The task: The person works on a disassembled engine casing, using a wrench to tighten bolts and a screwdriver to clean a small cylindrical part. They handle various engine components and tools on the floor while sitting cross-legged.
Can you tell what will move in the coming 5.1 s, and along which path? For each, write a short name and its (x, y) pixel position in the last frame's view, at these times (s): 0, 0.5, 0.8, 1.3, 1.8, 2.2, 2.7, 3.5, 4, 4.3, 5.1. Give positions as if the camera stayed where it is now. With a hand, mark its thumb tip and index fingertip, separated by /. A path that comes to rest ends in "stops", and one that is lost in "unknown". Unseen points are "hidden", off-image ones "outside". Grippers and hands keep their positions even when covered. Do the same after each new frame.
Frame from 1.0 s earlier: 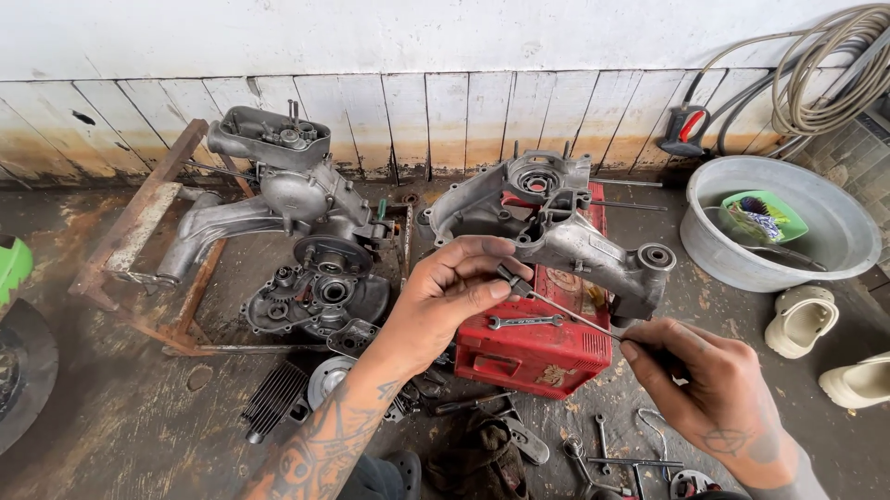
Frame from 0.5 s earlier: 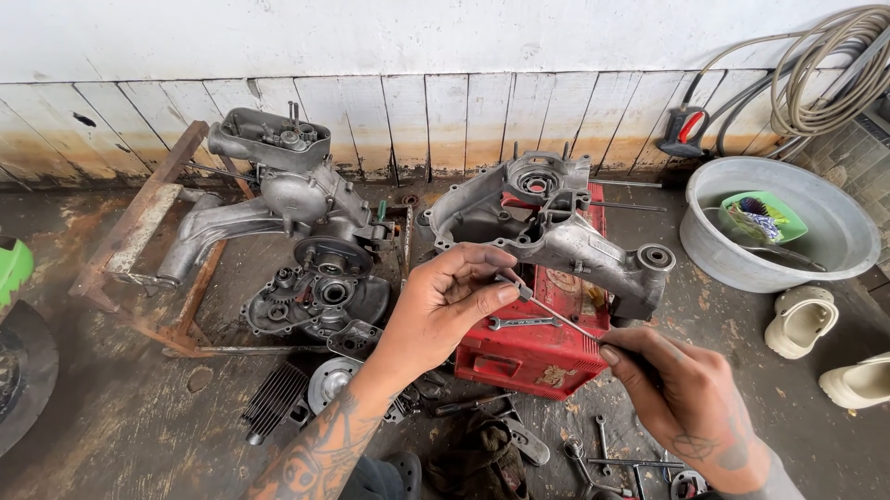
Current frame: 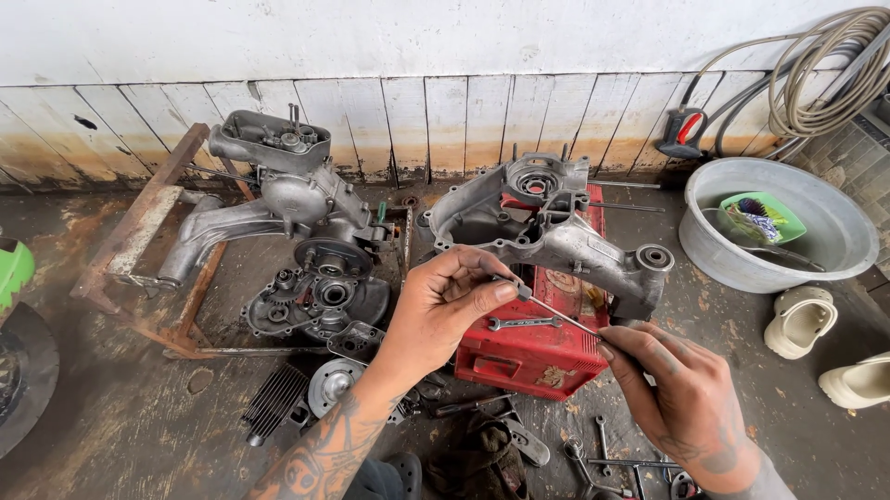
screwdriver with black and orange handle: (591, 332) (584, 341) (588, 336) (600, 329) (600, 332) (577, 338) (559, 333) (556, 321) (561, 332) (576, 295) (570, 294)
small dark cylindrical metal part: (519, 289) (509, 307) (515, 304) (522, 289) (520, 294) (509, 302) (486, 257) hidden hidden hidden hidden
left hand: (507, 296)/(505, 276) (506, 291)/(487, 311) (513, 296)/(493, 311) (512, 303)/(518, 284) (525, 318)/(538, 293) (533, 318)/(540, 302) (507, 284)/(516, 263) (462, 257)/(486, 263) (475, 267)/(496, 275) (492, 280)/(504, 290) (506, 279)/(514, 289)
right hand: (608, 356)/(608, 336) (606, 364)/(597, 345) (606, 357)/(598, 338) (613, 349)/(610, 330) (614, 351)/(619, 337) (594, 356)/(590, 350) (572, 370)/(559, 331) (569, 364)/(582, 322) (576, 365)/(580, 337) (603, 304)/(612, 285) (595, 291)/(627, 291)

